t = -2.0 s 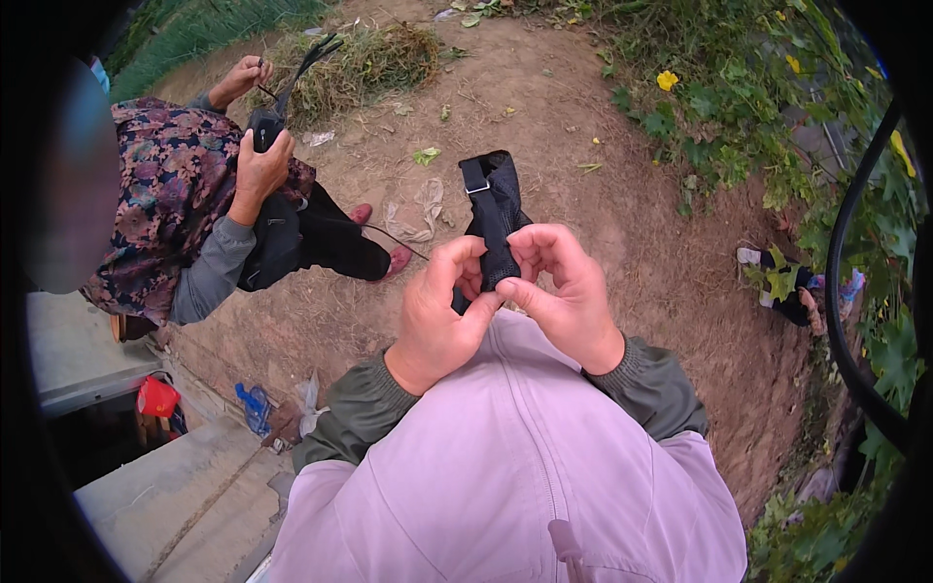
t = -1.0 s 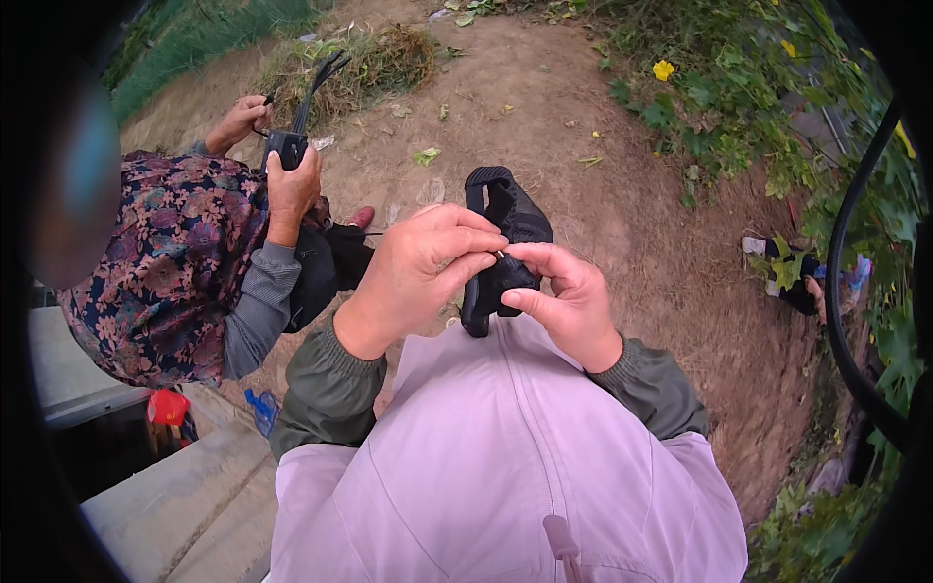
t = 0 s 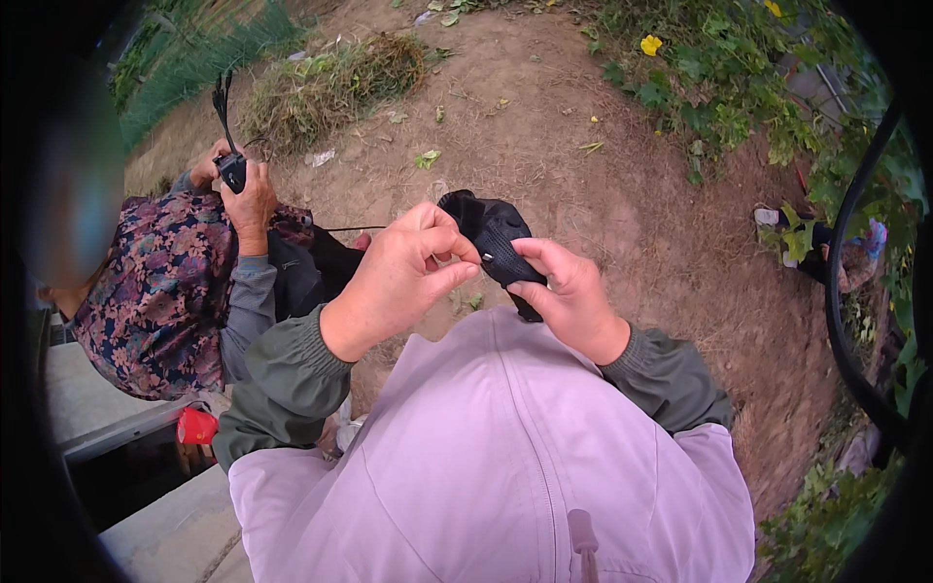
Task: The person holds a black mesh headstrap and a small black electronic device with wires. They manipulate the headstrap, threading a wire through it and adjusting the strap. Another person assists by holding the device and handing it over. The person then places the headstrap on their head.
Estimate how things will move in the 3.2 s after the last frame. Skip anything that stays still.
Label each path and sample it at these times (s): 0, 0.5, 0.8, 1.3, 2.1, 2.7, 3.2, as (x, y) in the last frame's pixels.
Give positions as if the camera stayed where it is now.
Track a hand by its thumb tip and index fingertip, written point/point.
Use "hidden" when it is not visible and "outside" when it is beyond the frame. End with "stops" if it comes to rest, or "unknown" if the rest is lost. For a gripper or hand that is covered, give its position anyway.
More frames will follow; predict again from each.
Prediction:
black mesh cap with mounted camera: (499, 243) (513, 265) (512, 263) (526, 271) (539, 259) (505, 270) (400, 273)
long black cable with gray tie: (485, 258) (505, 279) (503, 275) (511, 266) (522, 230) (324, 152) (158, 231)
left hand: (471, 277)/(469, 265) (503, 287)/(498, 285) (498, 273)/(489, 277) (504, 277)/(500, 270) (518, 235)/(523, 233) (109, 95)/(140, 56) unknown
right hand: (515, 291)/(513, 245) (535, 314)/(526, 242) (536, 315)/(529, 241) (548, 290)/(538, 277) (553, 281)/(547, 277) (544, 267)/(538, 276) (451, 282)/(441, 278)

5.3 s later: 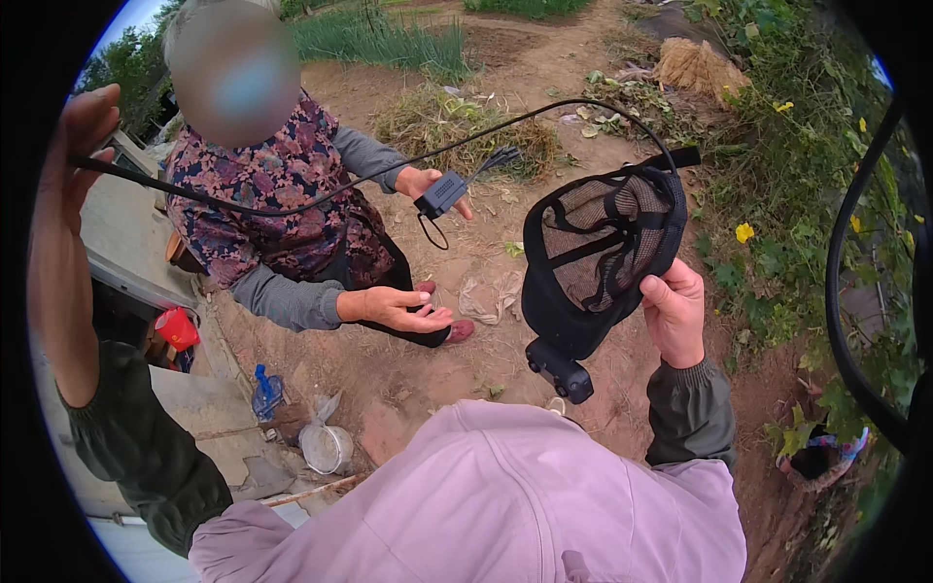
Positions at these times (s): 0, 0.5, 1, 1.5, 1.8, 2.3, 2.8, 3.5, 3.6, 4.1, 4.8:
black mesh cap with mounted camera: (601, 255) (687, 243) (614, 216) (552, 222) (555, 229) (533, 204) (446, 150) (502, 206) (513, 213) (501, 207) (481, 206)
long black cable with gray tie: hidden (605, 354) (640, 344) (594, 303) (601, 292) (598, 261) (507, 283) (589, 303) (595, 314) (598, 338) (651, 309)
right hand: (643, 276)/(635, 255) (723, 219)/(713, 213) (663, 215)/(657, 209) (619, 345)/(641, 312) (612, 339)/(607, 328) (592, 285)/(582, 289) (569, 270)/(562, 230) (511, 468)/(480, 482) (512, 484)/(490, 502) (485, 408)/(459, 412) (608, 268)/(598, 264)

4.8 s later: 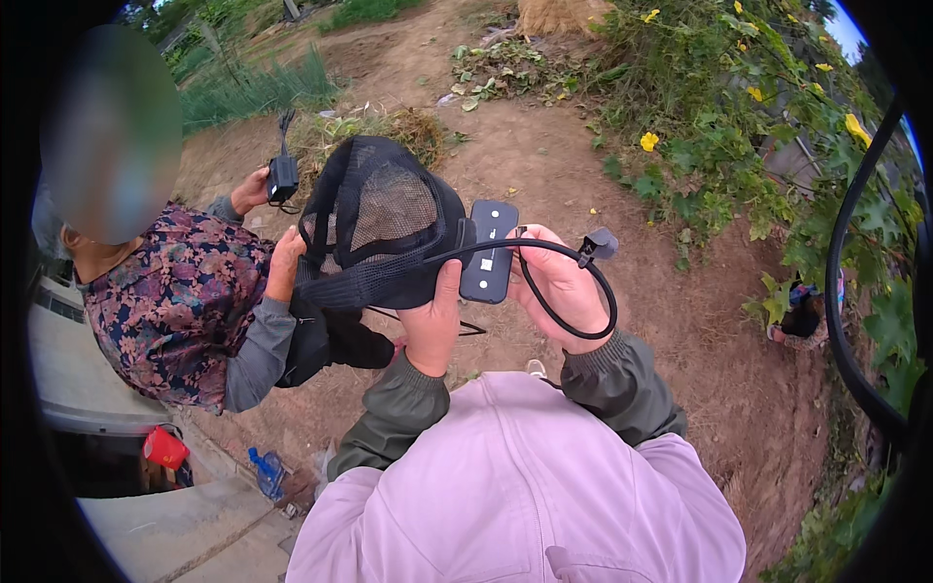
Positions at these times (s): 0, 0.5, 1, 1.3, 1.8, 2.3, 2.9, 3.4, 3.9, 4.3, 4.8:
black mesh cap with mounted camera: (382, 226) (377, 232) (359, 238) (359, 239) (351, 235) (422, 231) (422, 234) (474, 202) (516, 161) (553, 147) (545, 269)
long black cable with gray tie: (583, 258) (553, 349) (491, 437) (460, 442) (426, 452) (365, 467) (464, 392) (593, 207) (697, 169) (763, 225) (725, 317)
left hand: (453, 263)/(445, 246) (494, 257)/(496, 243) (459, 274)/(486, 259) (446, 282)/(476, 268) (433, 284)/(459, 274) (457, 317)/(492, 310) (478, 290)/(497, 304) (407, 314)/(404, 303) (418, 290)/(394, 257) (405, 215)/(400, 207) (416, 297)/(467, 296)
right hand: (526, 237)/(515, 236) (503, 245)/(493, 240) (522, 257)/(524, 263) (506, 260)/(513, 269) (491, 276)/(495, 274) (518, 356)/(497, 241) (530, 285)/(497, 234) (552, 215)/(536, 223) (604, 186)/(574, 192) (642, 190)/(615, 193) (630, 233)/(595, 242)

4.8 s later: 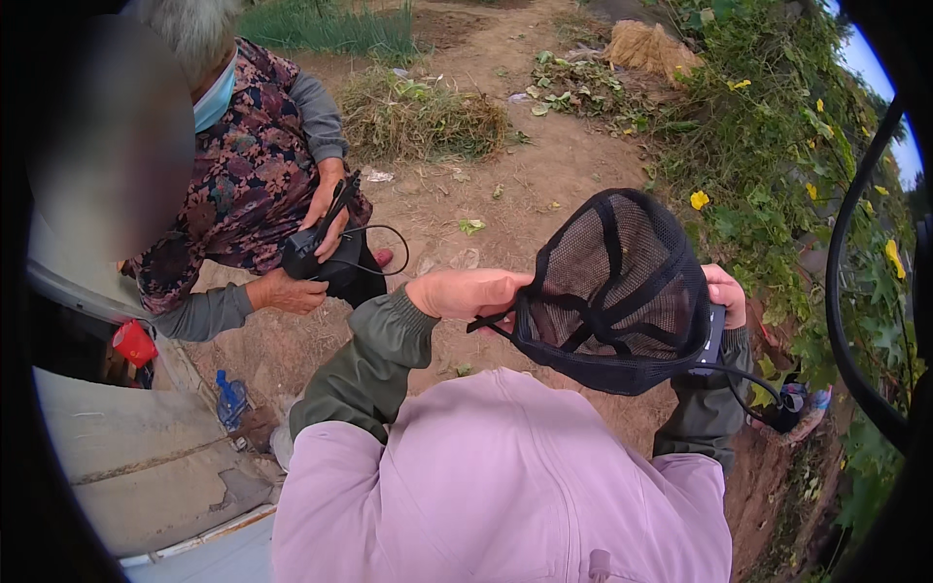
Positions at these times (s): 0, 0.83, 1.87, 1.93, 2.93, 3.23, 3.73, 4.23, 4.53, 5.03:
black mesh cap with mounted camera: (612, 294) (526, 289) (634, 302) (636, 296) (565, 360) stops
long black cable with gray tie: (758, 386) (526, 365) (506, 309) (507, 305) (476, 250) (476, 250) hidden hidden hidden hidden
black electronic box with wire bundle: (303, 252) (303, 252) (303, 252) (303, 252) (303, 252) (412, 200) (416, 174) (437, 145) (438, 136) (427, 128)
short black cable with angled plugs: (404, 248) (404, 248) (404, 248) (404, 248) (404, 248) (404, 248) (365, 123) (368, 129) (367, 125) (360, 117)
left hand: (522, 279)/(554, 295) (495, 324)/(514, 334) (639, 366)/(621, 372) (644, 358)/(614, 367) (336, 186)/(348, 189) (360, 203)/(363, 214) (398, 206)/(405, 212) (416, 189)/(421, 198) (431, 184)/(430, 198) (421, 192)/(415, 207)
right hand: (716, 292)/(684, 288) (548, 300)/(536, 275) (446, 206)/(450, 201) (437, 237)/(438, 231) (476, 221)/(471, 217) (432, 229)/(428, 210) (448, 200)/(450, 197) (484, 174)/(467, 176) (481, 166)/(464, 168) (461, 151)/(450, 155)

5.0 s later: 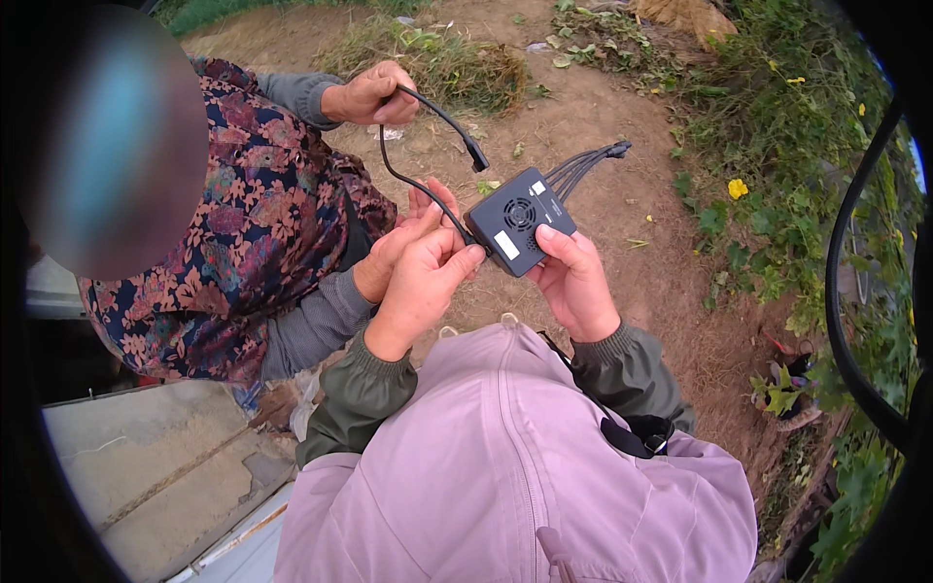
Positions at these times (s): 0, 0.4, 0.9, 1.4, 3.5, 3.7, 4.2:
black electronic box with wire bundle: (520, 222) (510, 231) (563, 209) (524, 193) (487, 254) (481, 254) (463, 273)
short black cable with angled plugs: (383, 138) (378, 149) (366, 150) (368, 162) (332, 174) (327, 182) (315, 199)
left hand: (481, 253)/(473, 270) (476, 257)/(471, 273) (448, 258)/(455, 275) (426, 227)/(423, 252) (449, 278)/(443, 293) (437, 273)/(442, 285) (457, 304)/(444, 271)
right hand: (548, 224)/(522, 209) (534, 235)/(513, 223) (575, 216)/(555, 200) (559, 190)/(502, 176) (501, 263)/(483, 240) (495, 263)/(478, 239) (473, 288)/(472, 252)

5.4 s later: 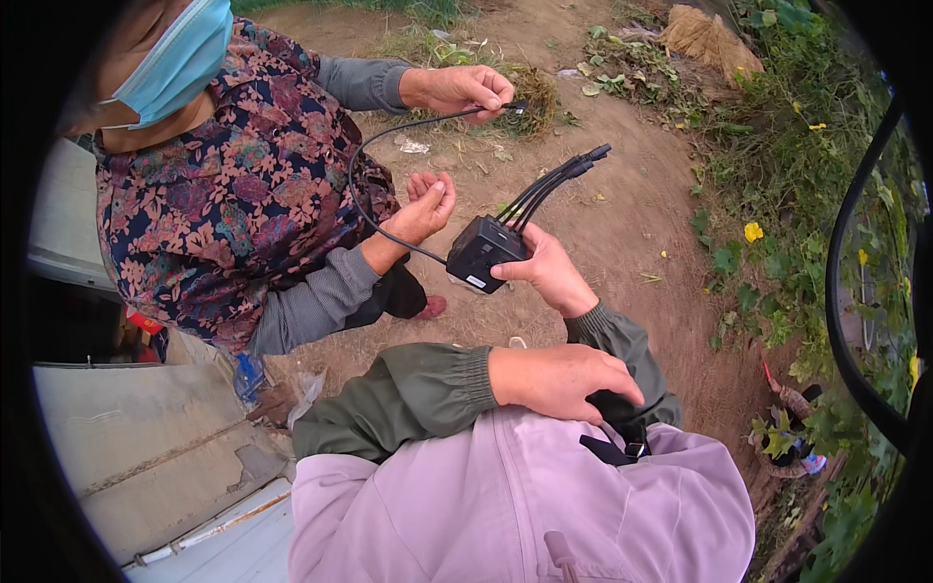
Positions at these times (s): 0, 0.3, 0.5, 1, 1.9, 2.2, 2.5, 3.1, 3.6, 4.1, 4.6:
black mesh cap with mounted camera: (620, 434) (626, 435) (622, 428) (598, 396) (578, 400) stops
black electronic box with wire bundle: (487, 255) (496, 247) (500, 242) (496, 229) (465, 280) (468, 292) (463, 304) (453, 317) (454, 310) (448, 308) (451, 302)
short black cable with angled plugs: (351, 168) (360, 168) (356, 168) (343, 170) (416, 307) (411, 323) (398, 332) (364, 376) (378, 363) (372, 372) (372, 372)
left hand: (607, 421)/(617, 406) (634, 437)/(646, 426) (624, 433)/(637, 420) (550, 404)/(564, 386) (304, 233)/(310, 223) (334, 261)/(347, 243) (359, 275)/(365, 256) (413, 287)/(420, 272) (422, 284)/(426, 274) (413, 280)/(422, 265) (377, 248)/(383, 233)
right hand: (495, 275)/(497, 231) (505, 264)/(506, 222) (512, 259)/(509, 220) (504, 256)/(507, 209) (467, 278)/(474, 242) (470, 287)/(476, 256) (466, 298)/(471, 263) (458, 322)/(461, 275) (458, 316)/(462, 271) (451, 303)/(452, 274) (456, 294)/(455, 270)

